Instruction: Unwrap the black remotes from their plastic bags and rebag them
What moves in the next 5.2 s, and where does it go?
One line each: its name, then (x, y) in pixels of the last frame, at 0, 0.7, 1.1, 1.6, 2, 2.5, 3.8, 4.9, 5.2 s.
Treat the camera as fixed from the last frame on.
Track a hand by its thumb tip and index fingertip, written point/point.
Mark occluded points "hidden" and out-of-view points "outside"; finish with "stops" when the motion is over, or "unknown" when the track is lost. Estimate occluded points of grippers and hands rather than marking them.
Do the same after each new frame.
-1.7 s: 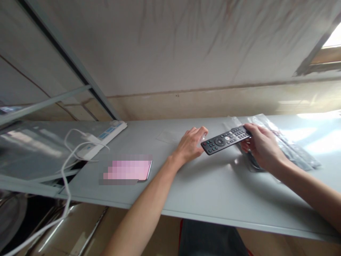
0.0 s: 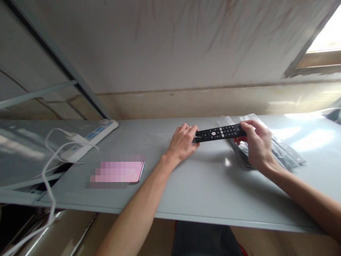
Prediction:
black remote control: (220, 133) (208, 139) (216, 126) (216, 131) (219, 131) (219, 134) (197, 141) (192, 143) (203, 144)
clear plastic bag: (176, 139) (185, 137) (194, 126) (197, 132) (202, 133) (215, 134) (202, 140) (199, 141) (209, 140)
left hand: (195, 142)/(198, 136) (211, 147)/(217, 132) (194, 136)/(200, 112) (191, 139)/(194, 129) (198, 144)/(197, 132) (205, 147)/(203, 136) (199, 143)/(199, 141) (203, 144)/(208, 135) (207, 148)/(214, 126)
right hand: (240, 122)/(238, 127) (224, 133)/(229, 129) (235, 121)/(243, 121) (232, 123)/(241, 125) (235, 121)/(246, 123) (236, 121)/(244, 126) (224, 133)/(218, 140) (223, 134)/(223, 141) (232, 124)/(235, 131)

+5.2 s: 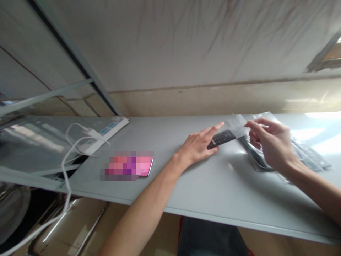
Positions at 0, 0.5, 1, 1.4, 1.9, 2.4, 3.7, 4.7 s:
black remote control: (213, 142) (221, 148) (235, 150) (236, 144) (236, 143) (239, 144) stops
clear plastic bag: (220, 138) (222, 144) (234, 145) (234, 141) (234, 139) (237, 140) stops
left hand: (217, 147)/(224, 124) (225, 147)/(229, 138) (224, 152)/(232, 151) (227, 155)/(232, 155) (215, 144)/(224, 143) (206, 138)/(212, 143) (206, 143)/(211, 145) (201, 134)/(211, 133)
right hand: (246, 122)/(248, 129) (235, 131)/(239, 113) (229, 139)/(223, 125) (232, 138)/(226, 126) (234, 137)/(228, 123) (244, 126)/(257, 122) (247, 137)/(265, 140) (248, 144)/(240, 143)

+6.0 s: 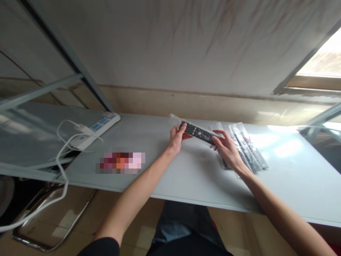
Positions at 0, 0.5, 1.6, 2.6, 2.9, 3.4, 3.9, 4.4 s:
black remote control: (199, 133) (200, 132) (191, 123) (193, 151) (186, 153) (175, 152) stops
clear plastic bag: (194, 130) (196, 128) (255, 85) (202, 130) (193, 132) (192, 133) (190, 135) (190, 135)
left hand: (189, 122)/(187, 123) (187, 122)/(188, 125) (190, 126)/(188, 127) (201, 156)/(205, 143) (191, 155)/(193, 144) (193, 139)/(193, 132) (191, 146)/(185, 136) (192, 142)/(186, 130)
right hand: (211, 137)/(211, 133) (214, 134)/(212, 136) (293, 79)/(289, 70) (217, 130)/(222, 121) (213, 135)/(213, 119) (202, 141)/(194, 130) (195, 145)/(191, 137) (195, 145)/(193, 135)

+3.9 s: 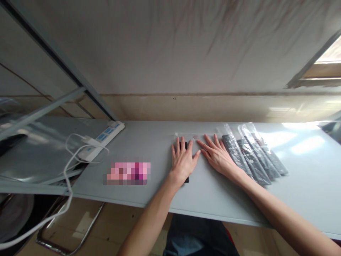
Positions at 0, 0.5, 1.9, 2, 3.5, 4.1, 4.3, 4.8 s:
black remote control: (233, 153) (233, 153) (233, 154) (233, 153) (204, 140) (211, 121) (201, 128) (196, 134)
clear plastic bag: (232, 149) (232, 149) (232, 149) (232, 149) (197, 136) (206, 122) (211, 113) (210, 124)
left hand: (198, 151)/(191, 140) (198, 147)/(192, 134) (193, 146)/(192, 136) (194, 147)/(193, 136) (189, 130)/(189, 129) (186, 129)/(186, 129) (187, 129)/(188, 131) (199, 142)/(190, 132)
right hand: (202, 150)/(198, 141) (202, 150)/(199, 139) (224, 142)/(228, 135) (224, 142)/(228, 135) (216, 134)/(213, 142) (230, 104)/(228, 114) (233, 83)/(225, 95) unknown

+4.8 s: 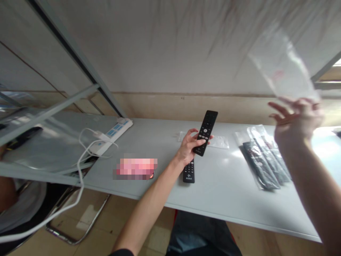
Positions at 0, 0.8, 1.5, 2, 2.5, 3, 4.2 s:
black remote control: (206, 133) (204, 158) (201, 162) stops
clear plastic bag: (220, 123) (217, 135) (213, 135) (209, 132) (208, 138) (205, 136) (204, 139)
left hand: (208, 141)/(199, 131) (210, 148)/(211, 136) (203, 149)/(207, 145) (193, 136)/(199, 135) (195, 138)/(201, 132) (200, 145)/(206, 143) (207, 149)/(208, 141)

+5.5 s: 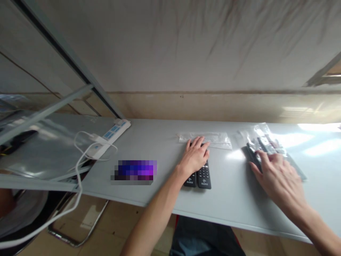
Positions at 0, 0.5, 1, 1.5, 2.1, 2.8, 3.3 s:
black remote control: (261, 165) (263, 158) (226, 140) (217, 146) (215, 131) (179, 120) (184, 121)
clear plastic bag: (258, 159) (260, 153) (221, 133) (211, 144) (209, 132) (228, 105) (209, 133)
left hand: (208, 151)/(209, 144) (208, 151)/(209, 144) (209, 151)/(209, 145) (207, 137)/(206, 134) (182, 128)/(191, 127) (172, 126)/(173, 125) (177, 126)/(178, 125)
right hand: (254, 162)/(255, 153) (254, 160)/(260, 145) (224, 145)/(227, 131) (220, 150)/(214, 136) (241, 122)/(235, 135) (277, 86)/(267, 102) (235, 124)/(231, 129)

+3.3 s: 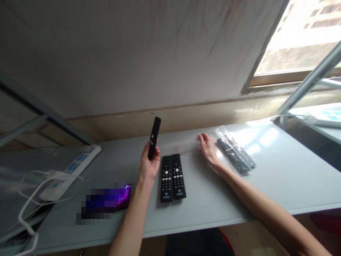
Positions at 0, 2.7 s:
black remote control: (154, 138) (192, 176)
left hand: (149, 143)/(150, 142) (187, 166)/(183, 173)

